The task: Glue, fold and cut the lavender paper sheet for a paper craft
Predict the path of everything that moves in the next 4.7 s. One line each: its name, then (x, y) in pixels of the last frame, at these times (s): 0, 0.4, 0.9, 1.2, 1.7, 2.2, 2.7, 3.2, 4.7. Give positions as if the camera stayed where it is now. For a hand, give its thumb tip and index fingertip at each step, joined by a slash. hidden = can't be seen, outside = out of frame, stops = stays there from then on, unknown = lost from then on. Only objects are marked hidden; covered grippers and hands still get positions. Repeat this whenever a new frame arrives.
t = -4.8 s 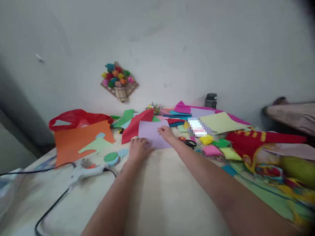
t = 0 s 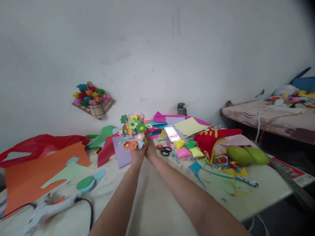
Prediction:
lavender paper sheet: (123, 152) (123, 152) (123, 152) (123, 152) (131, 141) (131, 144) (127, 149) stops
paper flower bouquet in pink cone: (135, 132) (133, 125) (152, 118) (152, 119) (154, 118) (153, 122) (153, 125) stops
left hand: (147, 143)/(143, 140) (145, 138)/(141, 135) (143, 145)/(138, 140) (141, 150)/(138, 145) (140, 151)/(138, 146) (133, 150)/(131, 145) (126, 162)/(124, 162) (125, 165)/(124, 164) (121, 166)/(119, 167)
right hand: (142, 144)/(141, 140) (146, 141)/(145, 140) (148, 134)/(149, 135) (147, 132)/(146, 132) (152, 128)/(155, 129) (150, 132)/(153, 132) (137, 158)/(137, 157) (135, 160)/(135, 159) (130, 161)/(134, 161)

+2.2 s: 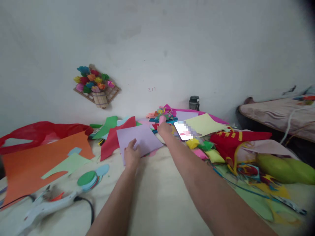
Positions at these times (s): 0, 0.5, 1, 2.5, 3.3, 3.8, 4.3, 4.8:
lavender paper sheet: (139, 142) (133, 149) stops
left hand: (138, 146)/(136, 139) (131, 159)/(128, 159) (130, 163)/(128, 161) (125, 163)/(123, 164) (126, 162)/(123, 164) (124, 161)/(120, 163) (131, 159)/(121, 153) (118, 163)/(114, 154)
right hand: (158, 127)/(161, 127) (143, 156)/(143, 155) (140, 157)/(140, 156) (135, 158)/(139, 158) (134, 158)/(139, 158) (134, 158)/(139, 157) (134, 158)/(138, 156) (135, 160)/(136, 144)

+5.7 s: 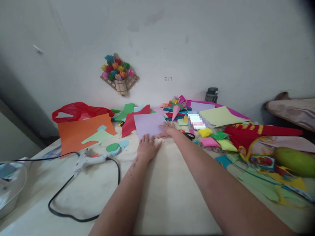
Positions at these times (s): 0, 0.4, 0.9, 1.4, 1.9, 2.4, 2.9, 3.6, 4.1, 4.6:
lavender paper sheet: (151, 125) (150, 125) (151, 125) (151, 125) (151, 125) (151, 124) (149, 126) (147, 128) (150, 125) (157, 128)
left hand: (161, 142)/(153, 136) (160, 143)/(151, 136) (162, 143)/(155, 135) (162, 143)/(155, 136) (161, 143)/(154, 136) (157, 138)/(154, 133) (146, 132)/(147, 132) (139, 131)/(138, 130) (137, 131)/(137, 132) (143, 130)/(142, 133)

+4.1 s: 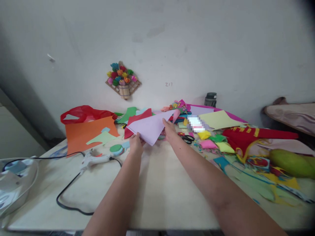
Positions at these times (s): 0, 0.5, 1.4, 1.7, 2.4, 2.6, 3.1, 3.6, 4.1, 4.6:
lavender paper sheet: (152, 127) (158, 130) (160, 137) (159, 139) (159, 139) (159, 139) (155, 140) stops
white hot glue gun: (93, 159) (93, 159) (93, 159) (93, 159) (105, 141) (127, 129) (151, 122) (149, 125) stops
left hand: (140, 133)/(139, 134) (145, 132)/(144, 135) (142, 137)/(141, 139) (97, 131)/(99, 126) (78, 130)/(83, 126) (88, 129)/(92, 127) (141, 136)/(138, 137) (137, 140)/(138, 140) (137, 139)/(137, 138) (138, 138)/(139, 137)

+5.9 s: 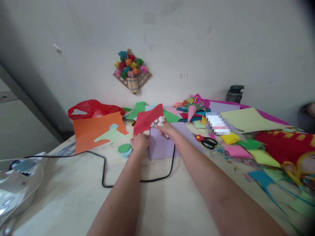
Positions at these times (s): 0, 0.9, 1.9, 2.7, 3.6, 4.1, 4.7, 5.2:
left hand: (148, 139)/(150, 136) (148, 138)/(150, 137) (148, 138)/(149, 137) (149, 140)/(148, 139) (150, 140)/(149, 138) (152, 143)/(149, 139) stops

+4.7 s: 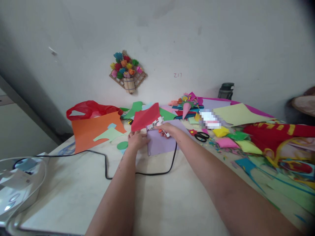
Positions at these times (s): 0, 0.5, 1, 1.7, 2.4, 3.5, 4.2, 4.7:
left hand: (150, 140)/(147, 135) (149, 139)/(146, 135) (149, 139)/(145, 135) (151, 149)/(144, 140) (151, 149)/(145, 138) (147, 144)/(146, 143) stops

